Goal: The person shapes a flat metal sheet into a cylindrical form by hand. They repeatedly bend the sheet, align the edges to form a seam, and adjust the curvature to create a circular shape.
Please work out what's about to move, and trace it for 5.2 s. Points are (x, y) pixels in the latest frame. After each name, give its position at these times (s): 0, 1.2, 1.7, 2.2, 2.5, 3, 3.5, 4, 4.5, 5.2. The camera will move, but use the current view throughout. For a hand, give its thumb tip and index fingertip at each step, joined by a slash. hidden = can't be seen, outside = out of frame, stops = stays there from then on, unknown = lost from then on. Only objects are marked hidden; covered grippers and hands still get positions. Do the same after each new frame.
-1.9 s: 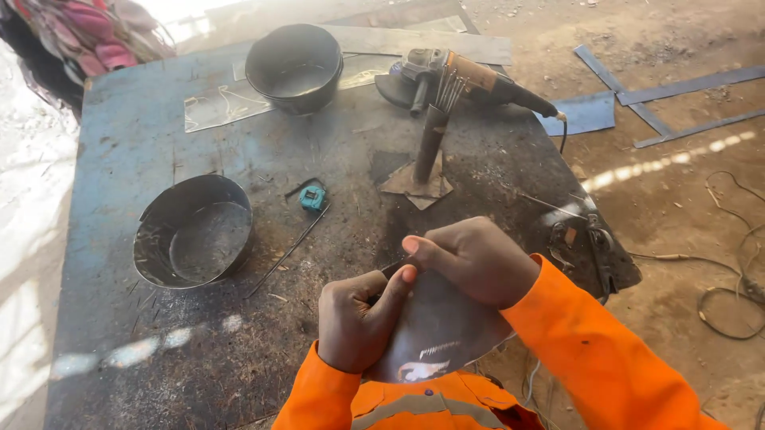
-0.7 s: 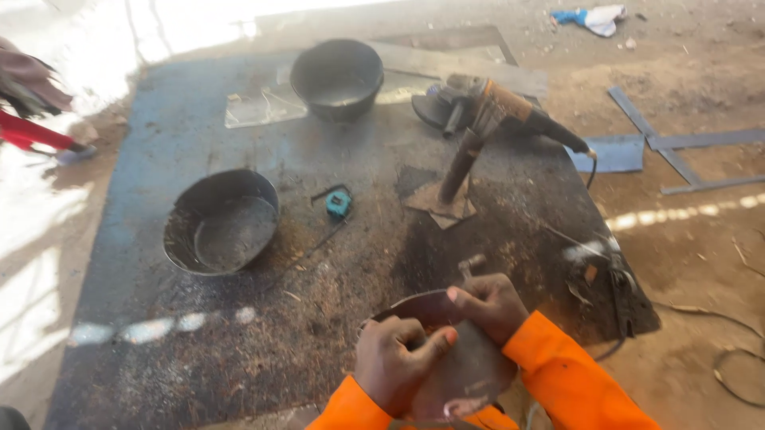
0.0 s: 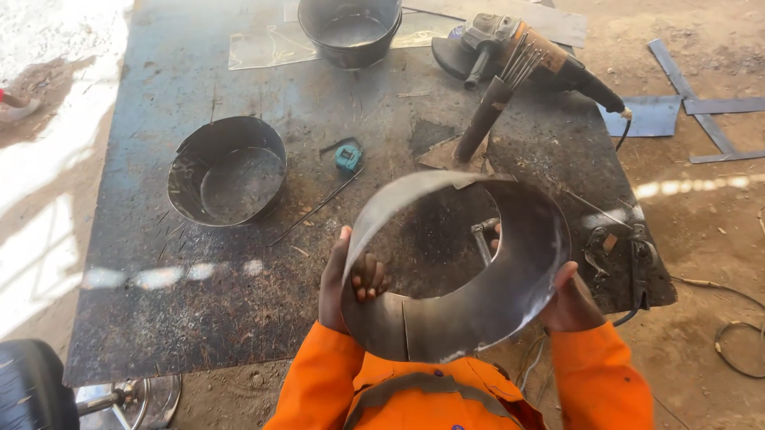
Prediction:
curved sheet metal band: (454, 265) (471, 200) (462, 201) (449, 229) (459, 284) (444, 283) (444, 281) (446, 280) (445, 260) (436, 235)
left hand: (345, 232)/(355, 282) (384, 254)/(395, 234) (397, 257)/(403, 241) (457, 295)/(438, 287) (461, 289)/(440, 269) (461, 259)/(439, 248) (449, 221)/(434, 237) (452, 221)/(437, 236) (457, 195)/(439, 217) (464, 249)/(439, 248)
right hand: (570, 253)/(505, 236) (535, 279)/(526, 217) (529, 263)/(518, 218) (518, 239)/(497, 257) (520, 233)/(531, 208) (474, 215)/(483, 238) (475, 205)/(482, 235) (477, 206)/(484, 235) (473, 184)/(486, 212) (470, 212)/(481, 248)

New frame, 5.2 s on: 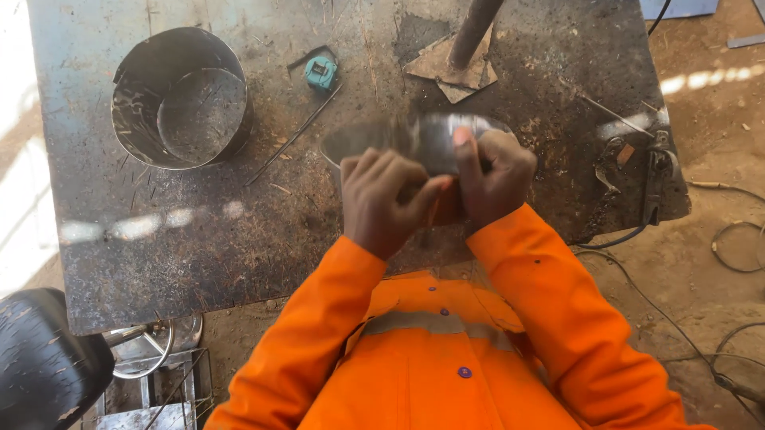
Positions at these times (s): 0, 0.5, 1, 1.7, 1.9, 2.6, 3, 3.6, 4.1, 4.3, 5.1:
curved sheet metal band: (421, 167) (407, 182) (414, 192) (411, 200) (414, 200) (392, 178) (404, 226) (399, 249) (414, 294) (423, 293) (419, 264)
left hand: (449, 188)/(421, 187) (380, 247)/(360, 257) (380, 259)/(374, 257) (382, 263)/(379, 267) (385, 267)/(382, 271) (355, 170)/(363, 195) (414, 214)/(369, 234) (409, 254)/(371, 260) (403, 246)/(376, 290) (395, 235)/(374, 281) (404, 214)/(381, 245)
right hand: (461, 138)/(474, 180) (464, 228)/(483, 236) (453, 262)/(454, 258) (444, 267)/(443, 276) (442, 267)/(444, 275) (457, 257)/(456, 255) (435, 241)/(432, 193) (411, 266)/(437, 255) (455, 236)/(481, 278) (455, 222)/(467, 260) (417, 201)/(450, 233)

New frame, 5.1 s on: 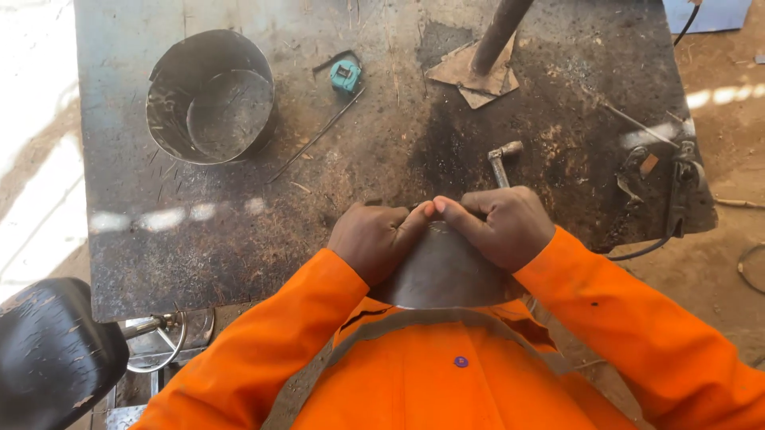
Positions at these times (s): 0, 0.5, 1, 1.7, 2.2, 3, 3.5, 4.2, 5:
curved sheet metal band: (442, 259) (439, 277) (449, 286) (473, 210) (454, 215) (414, 230) (426, 245) (434, 255) (438, 219)
left hand: (430, 208)/(404, 239) (435, 268)/(396, 266) (442, 245)/(406, 265) (370, 131)/(387, 179) (386, 128)/(388, 163) (412, 177)/(382, 213) (426, 184)/(403, 240) (427, 194)/(423, 225) (351, 191)/(358, 191)
right hand: (443, 196)/(474, 230) (447, 279)/(464, 267) (456, 231)/(482, 261) (546, 150)/(555, 172) (523, 191)/(496, 179) (430, 164)/(446, 204) (435, 187)/(465, 227) (439, 193)/(450, 228) (512, 192)/(490, 203)

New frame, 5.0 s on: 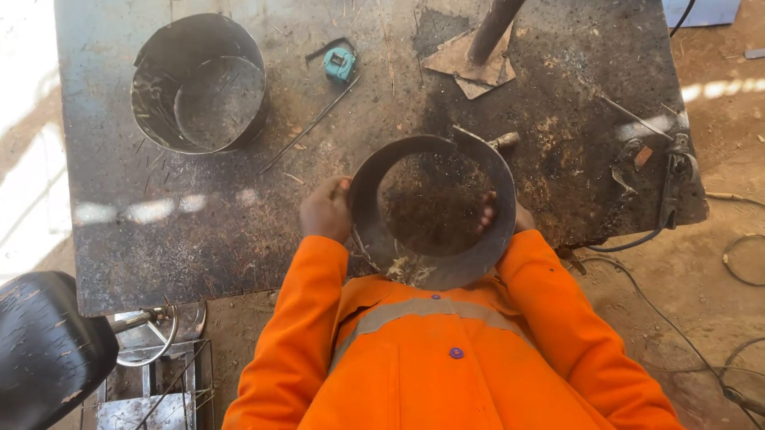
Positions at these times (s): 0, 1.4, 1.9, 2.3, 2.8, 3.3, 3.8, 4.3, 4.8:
curved sheet metal band: (433, 210) (392, 184) (396, 174) (386, 178) (389, 167) (385, 170) (387, 177) (409, 200) (409, 197)
left hand: (345, 182)/(351, 182) (314, 153)/(319, 142) (411, 266)/(403, 236) (402, 263)/(392, 245) (403, 250)/(390, 240) (404, 248)/(391, 240) (407, 256)/(392, 246) (396, 277)/(390, 255) (399, 280)/(395, 260)
right hand: (507, 183)/(485, 194) (443, 251)/(468, 187) (419, 256)/(435, 225) (390, 252)/(385, 255) (403, 248)/(397, 242) (390, 235)/(391, 241) (395, 244)/(394, 253) (429, 271)/(416, 257) (431, 279)/(413, 266)

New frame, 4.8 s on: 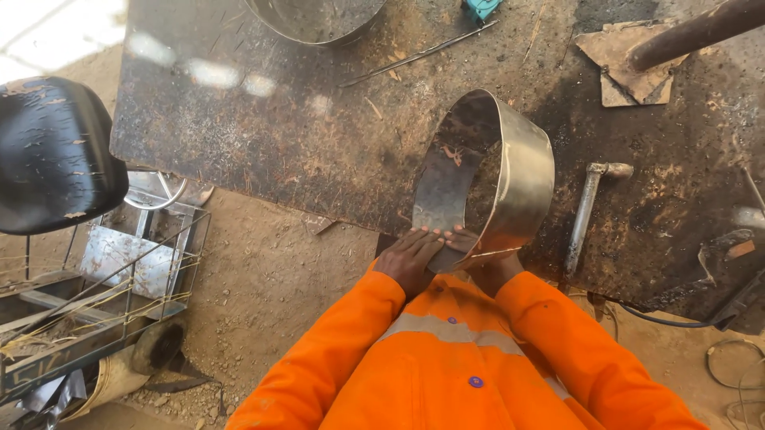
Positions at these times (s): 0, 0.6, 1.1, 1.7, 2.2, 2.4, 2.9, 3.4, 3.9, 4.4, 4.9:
curved sheet metal band: (482, 179) (483, 176) (482, 172) (506, 165) (409, 138) (401, 131) (390, 172) (397, 163) (396, 164) (398, 156) (410, 168)
left hand: (440, 260)/(446, 241) (446, 259)/(443, 243) (457, 259)/(454, 243) (495, 194)/(476, 216) (321, 97)/(327, 128) (305, 101)/(317, 137) (314, 128)/(320, 155) (383, 142)/(341, 130) (378, 127)/(339, 132) (377, 113)/(338, 121) (404, 140)/(360, 141)
right hand: (457, 264)/(445, 243) (451, 254)/(451, 249) (468, 254)/(460, 251) (537, 237)/(529, 217) (526, 229)/(515, 214) (529, 202)/(516, 189) (431, 116)/(430, 110) (431, 99)/(436, 114) (436, 92)/(440, 111) (441, 77)/(443, 99) (486, 97)/(481, 132)

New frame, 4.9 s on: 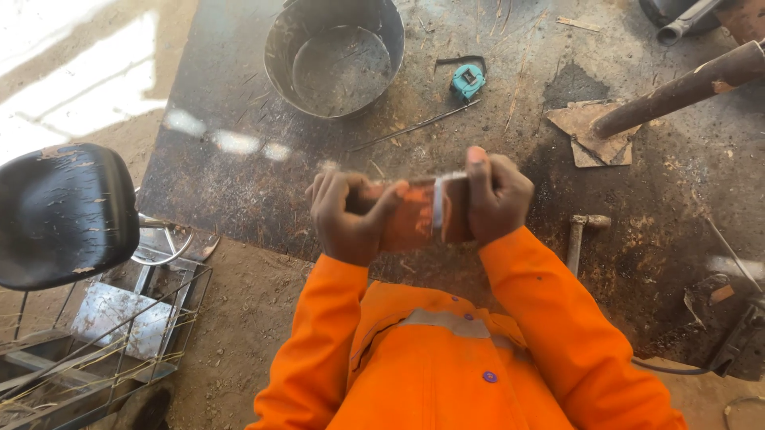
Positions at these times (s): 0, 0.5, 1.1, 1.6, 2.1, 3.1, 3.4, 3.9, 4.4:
curved sheet metal band: (412, 213) (448, 212) (453, 209) (453, 212) (455, 208) (465, 192) (480, 175) (479, 173) (466, 193)
left hand: (409, 188)/(372, 190) (417, 263)/(399, 263) (421, 278)/(412, 281) (423, 276)/(427, 283) (417, 276)/(396, 271) (428, 244)/(414, 245) (456, 229)/(433, 227) (455, 214)/(436, 216) (424, 252)/(419, 248)
right hand: (474, 154)/(472, 182) (492, 257)/(501, 274) (484, 273)/(485, 274) (485, 288)/(484, 278) (490, 267)/(527, 251) (460, 261)/(469, 260) (467, 240)/(489, 241) (470, 231)/(489, 228) (446, 273)/(456, 261)

